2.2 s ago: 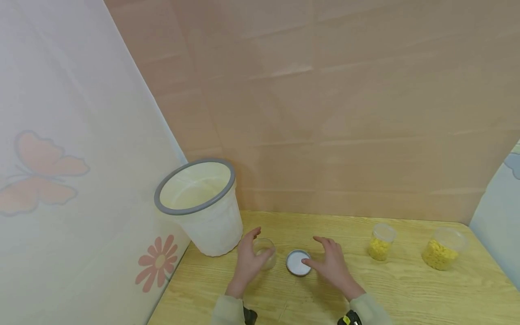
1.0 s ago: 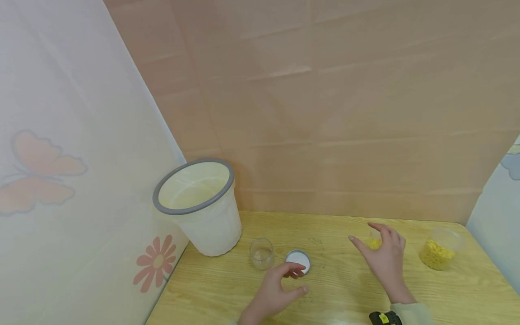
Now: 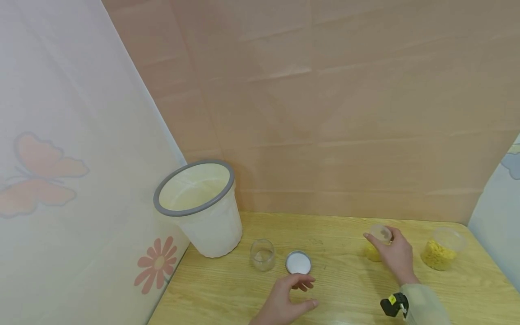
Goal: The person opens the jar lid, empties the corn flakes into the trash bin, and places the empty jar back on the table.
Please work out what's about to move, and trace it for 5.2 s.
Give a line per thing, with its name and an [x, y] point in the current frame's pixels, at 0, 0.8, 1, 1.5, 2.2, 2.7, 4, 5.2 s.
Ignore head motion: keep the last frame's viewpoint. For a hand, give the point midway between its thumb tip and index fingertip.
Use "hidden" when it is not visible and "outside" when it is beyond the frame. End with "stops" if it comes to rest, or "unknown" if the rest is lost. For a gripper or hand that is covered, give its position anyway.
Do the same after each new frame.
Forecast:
tall narrow clear jar: [376, 246] [354, 246] [348, 246] [330, 255] [312, 263] [305, 267] [308, 273] [310, 277]
translucent plastic lid: [380, 233] [357, 232] [352, 232] [333, 241] [313, 249] [306, 253] [308, 259] [312, 264]
left hand: [321, 296] [322, 292] [321, 289] [323, 283] [324, 273] [320, 272] [329, 279] [330, 283]
right hand: [383, 235] [358, 231] [351, 232] [330, 246] [308, 255] [301, 260] [306, 263] [298, 272]

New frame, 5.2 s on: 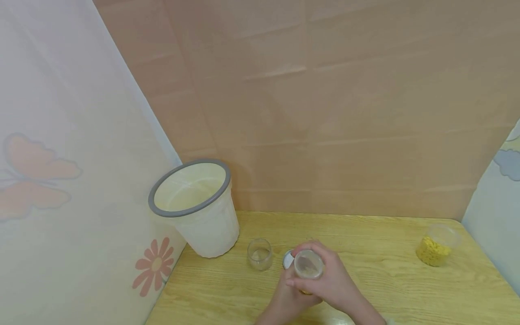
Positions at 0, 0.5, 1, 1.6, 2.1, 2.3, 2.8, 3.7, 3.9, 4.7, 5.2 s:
tall narrow clear jar: [307, 276] [308, 274] [305, 272] [309, 276] [307, 274] [305, 272] [306, 273] [301, 271] [299, 269] [288, 262] [268, 249]
translucent plastic lid: [309, 264] [309, 261] [305, 260] [311, 263] [308, 261] [306, 260] [307, 261] [320, 252] [321, 251] stops
left hand: [327, 282] [328, 277] [323, 276] [328, 280] [326, 277] [323, 276] [325, 277] [317, 283] [316, 280] [304, 268] [280, 255]
right hand: [295, 272] [307, 263] [314, 264] [298, 271] [308, 263] [313, 263] [308, 265] [320, 254] [321, 253] [320, 255] [323, 252]

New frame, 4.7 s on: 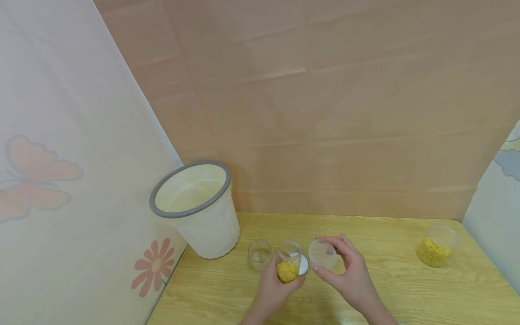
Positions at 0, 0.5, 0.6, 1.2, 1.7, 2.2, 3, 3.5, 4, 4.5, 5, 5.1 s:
tall narrow clear jar: [288, 262] [268, 249] [265, 247] [240, 233] [223, 226] [208, 219] [185, 211] [179, 212] stops
translucent plastic lid: [323, 254] [325, 251] [326, 251] [328, 254] [329, 256] [331, 257] stops
left hand: [305, 268] [280, 256] [276, 254] [250, 240] [229, 225] [211, 229] [184, 220] [178, 219] stops
right hand: [320, 255] [323, 252] [324, 252] [326, 257] [328, 258] stops

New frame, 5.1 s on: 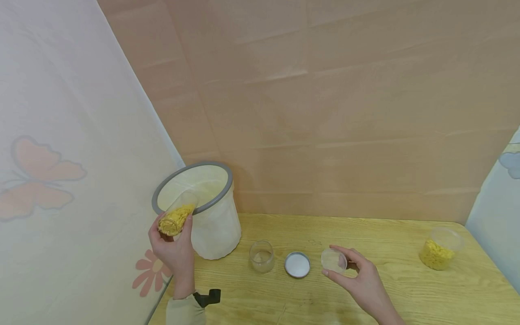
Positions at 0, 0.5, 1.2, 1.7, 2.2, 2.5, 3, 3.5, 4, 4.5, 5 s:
tall narrow clear jar: [179, 214] [179, 212] [179, 211] [179, 210] [181, 209] [180, 209] [179, 208] [177, 208] [176, 208] [177, 206] [177, 203]
left hand: [177, 217] [177, 215] [177, 213] [177, 212] [178, 210] [178, 210] [177, 210] [174, 209] [172, 209] [172, 207] [173, 204]

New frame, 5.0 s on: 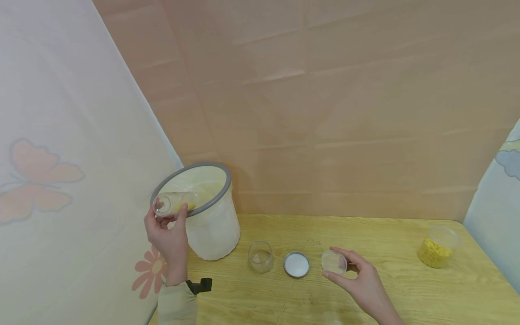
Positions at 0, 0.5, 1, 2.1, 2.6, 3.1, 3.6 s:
tall narrow clear jar: [175, 203] [176, 199] [174, 193] [179, 190] [178, 191] [183, 192] [195, 188]
left hand: [171, 204] [178, 200] [174, 192] [180, 188] [178, 191] [183, 193] [189, 197]

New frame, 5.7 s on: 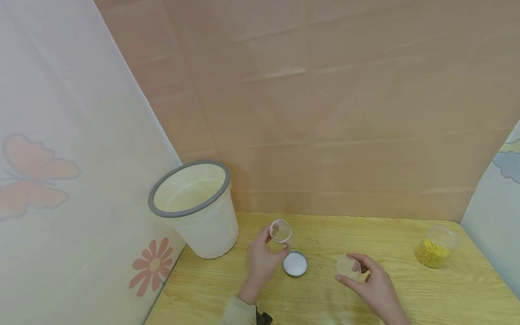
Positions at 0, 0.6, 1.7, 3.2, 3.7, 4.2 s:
tall narrow clear jar: [279, 237] [314, 260] [322, 256] stops
left hand: [290, 238] [322, 266] [331, 262] [333, 265] [329, 262] [322, 264]
right hand: [347, 268] [353, 276] [357, 266] [359, 267] [374, 264] [416, 264]

